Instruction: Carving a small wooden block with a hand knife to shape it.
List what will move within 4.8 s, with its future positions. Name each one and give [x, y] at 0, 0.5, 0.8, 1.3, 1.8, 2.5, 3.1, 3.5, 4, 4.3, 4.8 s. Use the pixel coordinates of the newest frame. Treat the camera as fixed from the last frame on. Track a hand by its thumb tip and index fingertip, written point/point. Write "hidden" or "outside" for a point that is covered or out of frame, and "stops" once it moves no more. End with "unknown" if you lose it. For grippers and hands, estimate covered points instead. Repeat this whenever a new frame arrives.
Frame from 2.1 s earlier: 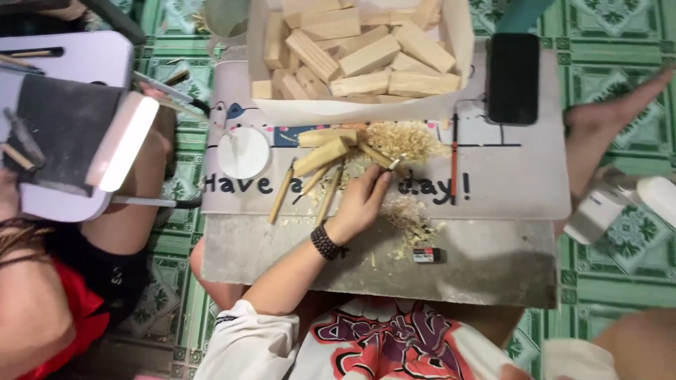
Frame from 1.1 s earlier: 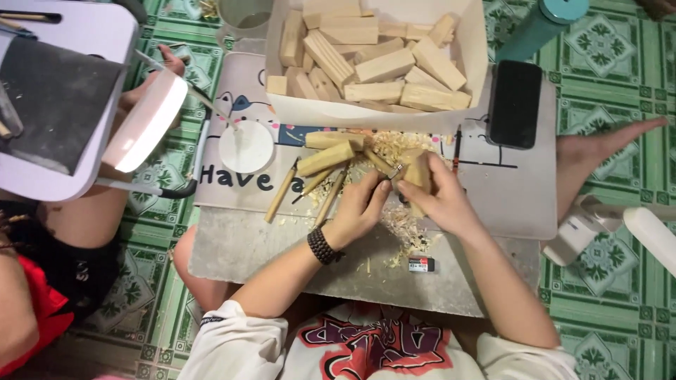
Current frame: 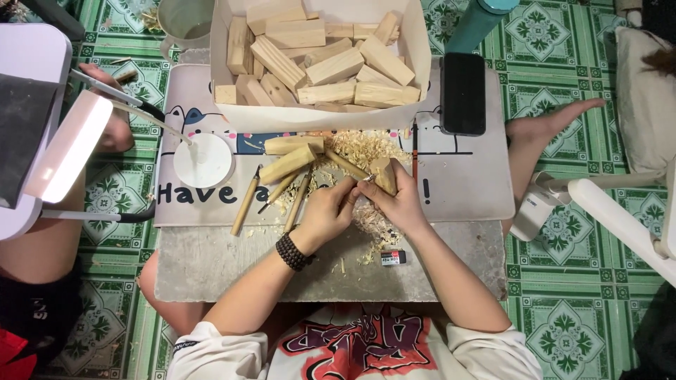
right hand: [362, 180]/[373, 175] [360, 180]/[373, 157] [362, 179]/[373, 155] [361, 183]/[371, 165] [358, 179]/[372, 177] [360, 176]/[371, 181] [362, 180]/[380, 152] [364, 179]/[376, 161] [363, 182]/[371, 164] [363, 180]/[374, 171] [366, 178]/[375, 181]

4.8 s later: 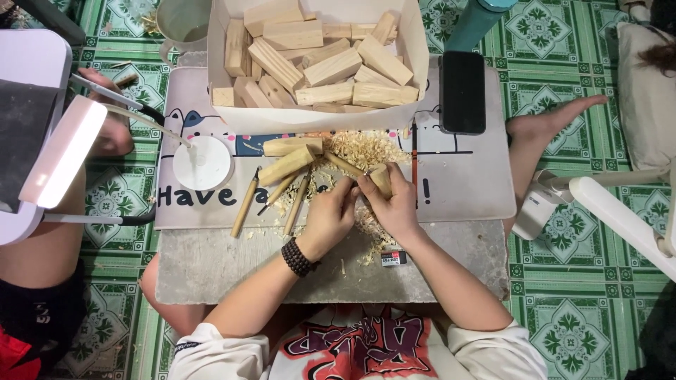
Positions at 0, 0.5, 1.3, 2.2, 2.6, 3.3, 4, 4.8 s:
right hand: [366, 178]/[375, 181] [367, 178]/[377, 167] [364, 180]/[371, 180] [364, 182]/[374, 178] [364, 184]/[371, 158] [365, 186]/[373, 165] [366, 180]/[375, 169] [363, 175]/[381, 188]

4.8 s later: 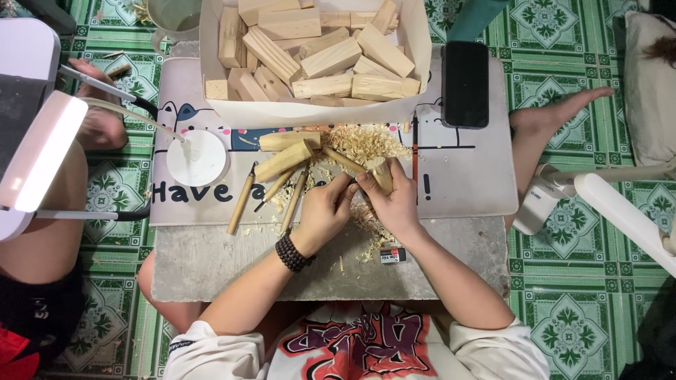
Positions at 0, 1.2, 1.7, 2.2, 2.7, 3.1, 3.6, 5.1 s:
left hand: [355, 186]/[349, 195] [359, 187]/[355, 198] [358, 189]/[354, 200] [360, 191]/[355, 202] [360, 190]/[355, 200] [354, 184]/[354, 185] [354, 183]/[362, 153] [362, 191]/[365, 191]
right hand: [362, 171]/[380, 184] [365, 177]/[371, 164] [369, 178]/[374, 165] [361, 179]/[374, 173] [360, 175]/[372, 184] [362, 174]/[372, 171] [368, 173]/[377, 160] [369, 172]/[373, 163]

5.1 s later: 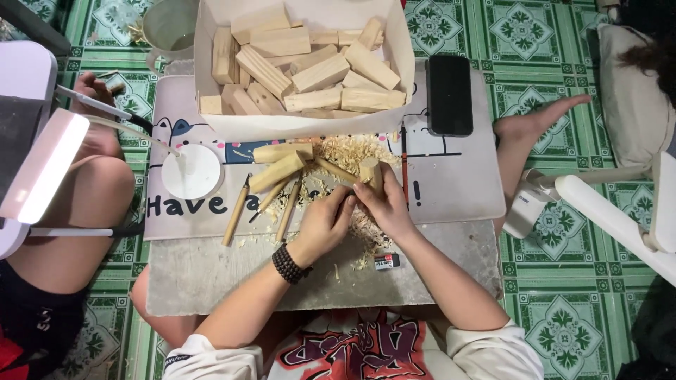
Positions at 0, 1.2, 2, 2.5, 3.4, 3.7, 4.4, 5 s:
left hand: [354, 198]/[358, 198] [354, 197]/[356, 199] [349, 199]/[350, 196] [356, 195]/[359, 195] [351, 198]/[353, 199] [349, 192]/[353, 192] [352, 199]/[343, 207] [351, 198]/[342, 209]
right hand: [361, 181]/[365, 171] [360, 183]/[368, 176] [351, 182]/[368, 187] [358, 182]/[360, 160] [354, 193]/[366, 175] [362, 187]/[361, 164] [354, 189]/[353, 172] [354, 190]/[353, 173]

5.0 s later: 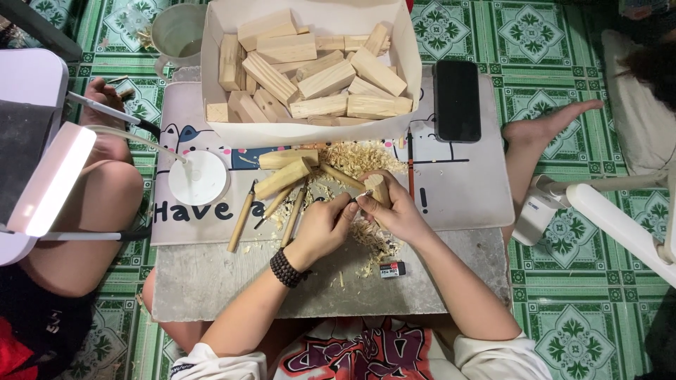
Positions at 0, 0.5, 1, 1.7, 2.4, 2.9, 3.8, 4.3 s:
left hand: [357, 205]/[347, 217] [356, 205]/[347, 218] [361, 208]/[352, 220] [363, 210]/[353, 220] [354, 213]/[357, 222] [357, 212]/[361, 213] [360, 208]/[360, 221] [360, 209]/[356, 217]
right hand: [359, 198]/[358, 180] [361, 194]/[360, 176] [358, 199]/[364, 180] [359, 204]/[371, 188] [362, 201]/[367, 179] [362, 195]/[369, 194] [361, 201]/[365, 190] [359, 197]/[368, 195]

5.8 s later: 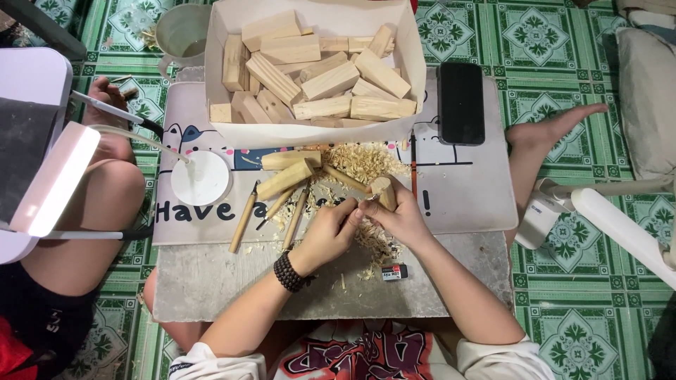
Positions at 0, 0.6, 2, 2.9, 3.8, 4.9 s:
left hand: [364, 211]/[356, 224] [362, 209]/[359, 224] [360, 208]/[359, 221] [355, 206]/[357, 175] [363, 210]/[366, 207] [360, 210]/[362, 212]
right hand: [359, 201]/[368, 192] [361, 197]/[366, 201] [363, 193]/[371, 204] [383, 191]/[391, 175] [373, 195]/[370, 174] [367, 197]/[376, 185]

